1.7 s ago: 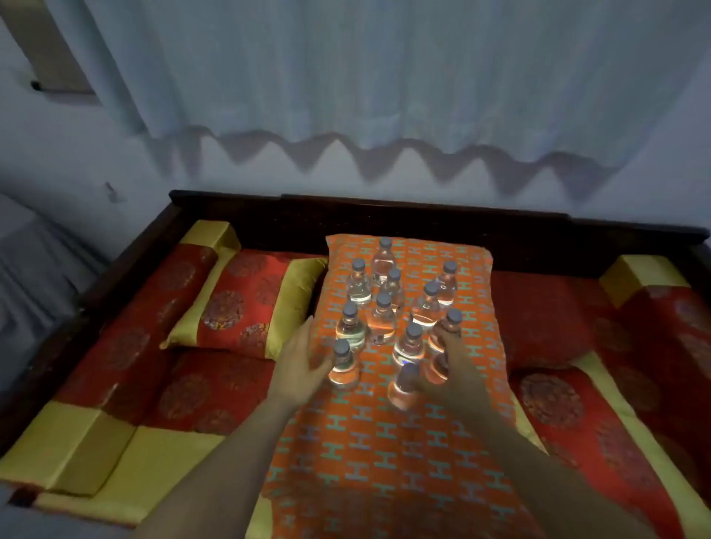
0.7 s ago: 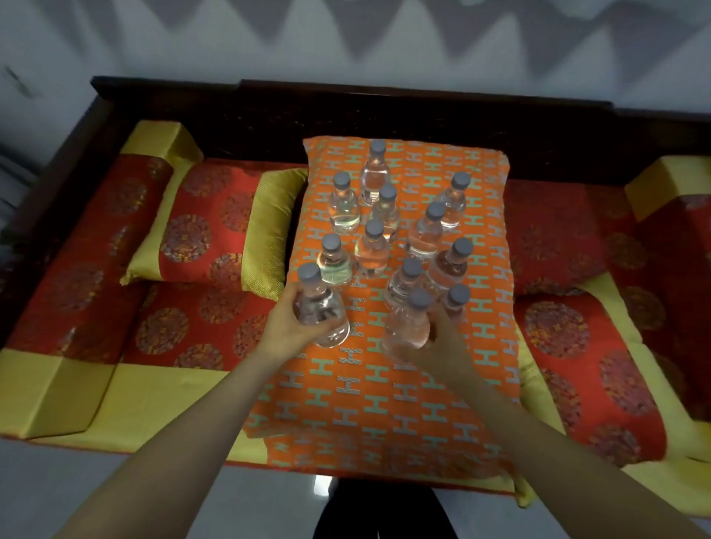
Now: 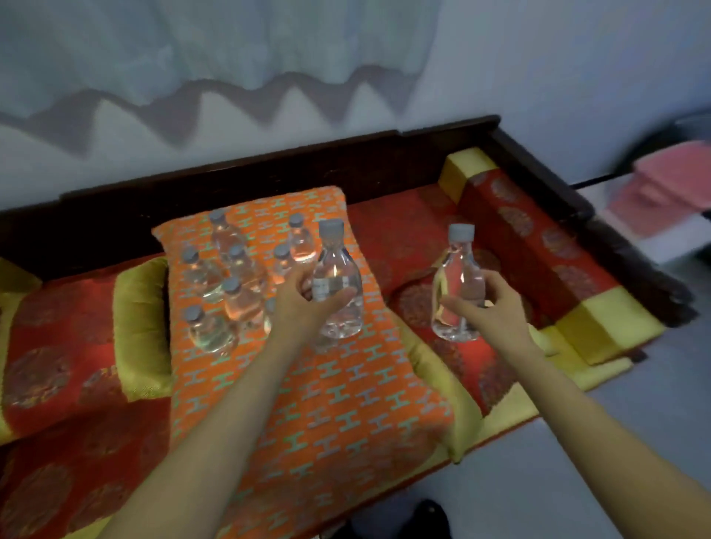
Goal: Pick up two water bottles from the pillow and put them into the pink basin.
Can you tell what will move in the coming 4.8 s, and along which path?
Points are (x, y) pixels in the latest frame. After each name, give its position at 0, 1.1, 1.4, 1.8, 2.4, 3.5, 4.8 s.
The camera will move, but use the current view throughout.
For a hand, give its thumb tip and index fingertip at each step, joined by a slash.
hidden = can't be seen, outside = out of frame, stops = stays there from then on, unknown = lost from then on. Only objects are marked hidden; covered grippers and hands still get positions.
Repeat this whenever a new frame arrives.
clear water bottle with gray cap: (336, 284) outside outside outside outside (695, 173) (699, 167)
clear water bottle with gray cap: (459, 287) outside outside outside outside outside (709, 163)
left hand: (354, 293)/(330, 274) outside outside outside outside (707, 180)/(685, 172) (701, 172)/(694, 167)
right hand: (442, 302)/(461, 283) outside outside outside outside outside outside

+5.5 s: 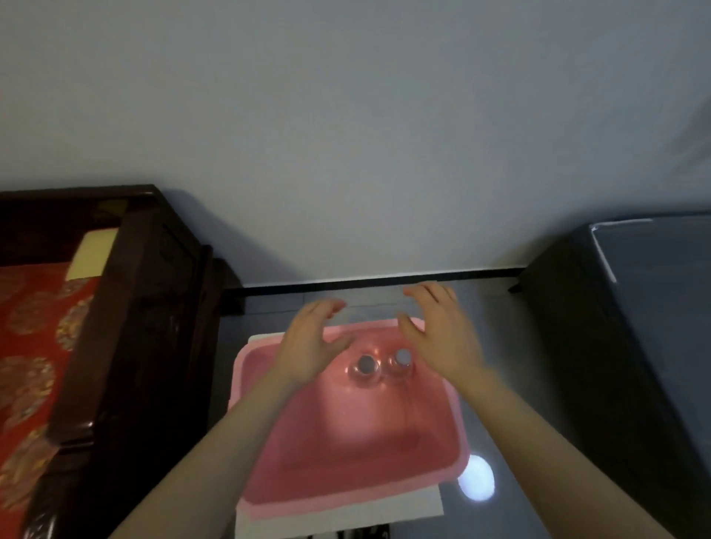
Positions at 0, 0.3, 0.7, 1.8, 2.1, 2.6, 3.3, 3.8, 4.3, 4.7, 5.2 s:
left hand: (352, 335)/(342, 306) (198, 368)/(181, 341) outside unknown
right hand: (402, 315)/(406, 295) (341, 321)/(345, 294) outside unknown

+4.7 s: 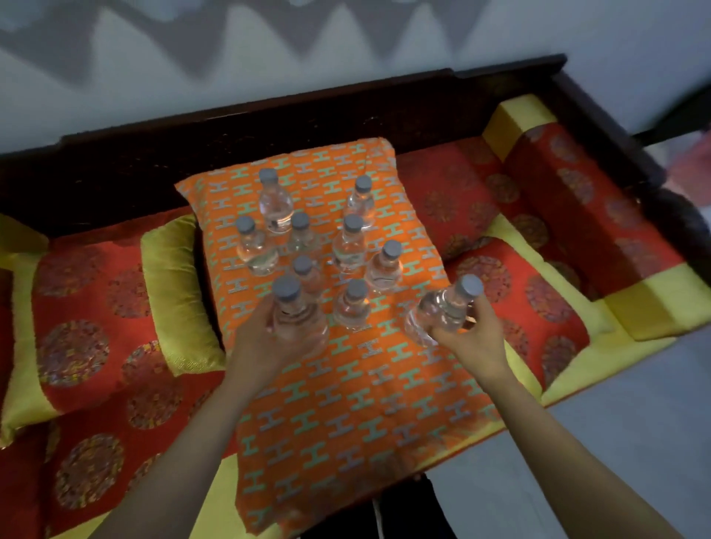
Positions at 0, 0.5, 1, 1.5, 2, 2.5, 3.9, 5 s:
clear water bottle with gray cap: (298, 317) (549, 325) outside outside outside outside outside outside
clear water bottle with gray cap: (443, 310) outside outside outside outside outside outside outside
left hand: (322, 335)/(299, 299) (593, 367)/(569, 307) outside outside outside outside outside outside
right hand: (430, 328)/(444, 299) outside outside outside outside outside outside outside

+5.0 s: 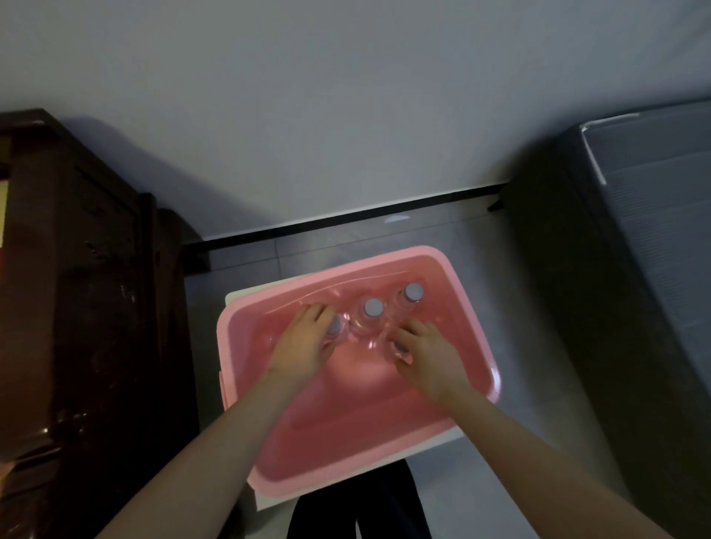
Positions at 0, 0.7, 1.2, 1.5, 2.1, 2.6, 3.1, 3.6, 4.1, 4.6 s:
clear water bottle with gray cap: (399, 347) (414, 337) stops
left hand: (337, 342)/(337, 314) (339, 330)/(344, 307) (290, 287)/(272, 243) outside unknown
right hand: (402, 360)/(390, 343) (425, 343)/(416, 318) (415, 259)/(414, 227) (244, 304)/(251, 243) unknown

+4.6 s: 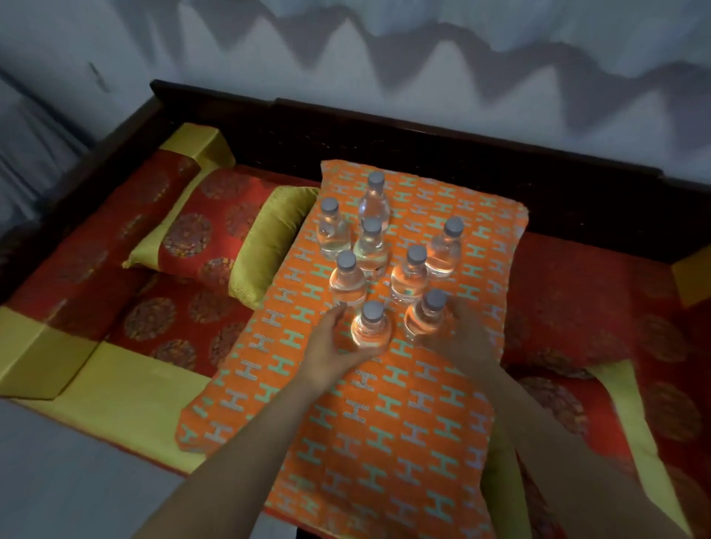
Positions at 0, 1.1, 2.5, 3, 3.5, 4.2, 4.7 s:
clear water bottle with gray cap: (371, 326) (359, 304) outside hidden hidden hidden outside
clear water bottle with gray cap: (425, 316) (478, 329) hidden hidden hidden hidden hidden
left hand: (383, 353)/(349, 308) (375, 331)/(361, 295) unknown
right hand: (413, 335)/(434, 302) (452, 341)/(484, 316) unknown

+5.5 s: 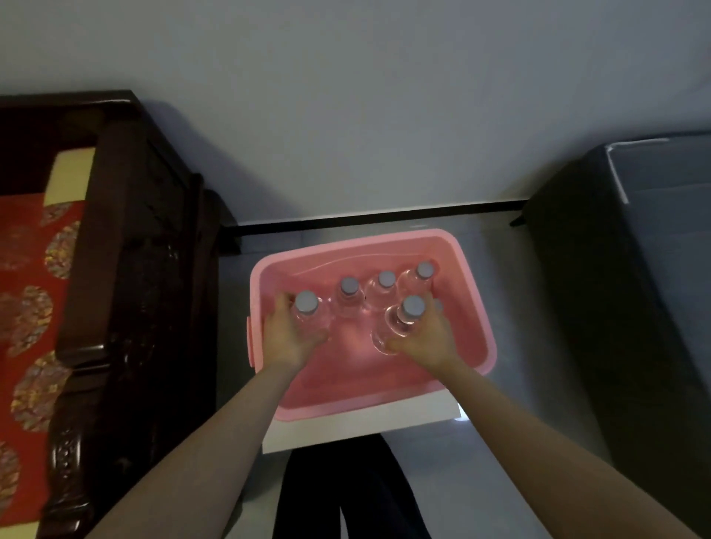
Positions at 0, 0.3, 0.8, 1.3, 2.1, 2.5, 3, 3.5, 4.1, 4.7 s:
clear water bottle with gray cap: (309, 315) (312, 306) (311, 301) (313, 296) (320, 300) (320, 300) (320, 300) hidden hidden hidden
clear water bottle with gray cap: (400, 325) (371, 322) (368, 323) (366, 316) (394, 324) (394, 324) (394, 324) hidden hidden hidden
left hand: (332, 329)/(302, 300) (331, 315)/(305, 296) (334, 311)/(306, 287) (316, 302)/(315, 290) (325, 276)/(319, 252) (186, 283)/(166, 249) outside unknown
right hand: (379, 340)/(404, 294) (367, 348)/(376, 313) (365, 345)/(370, 310) (379, 325)/(371, 318) (377, 257)/(383, 250) (329, 240)/(336, 219) outside unknown

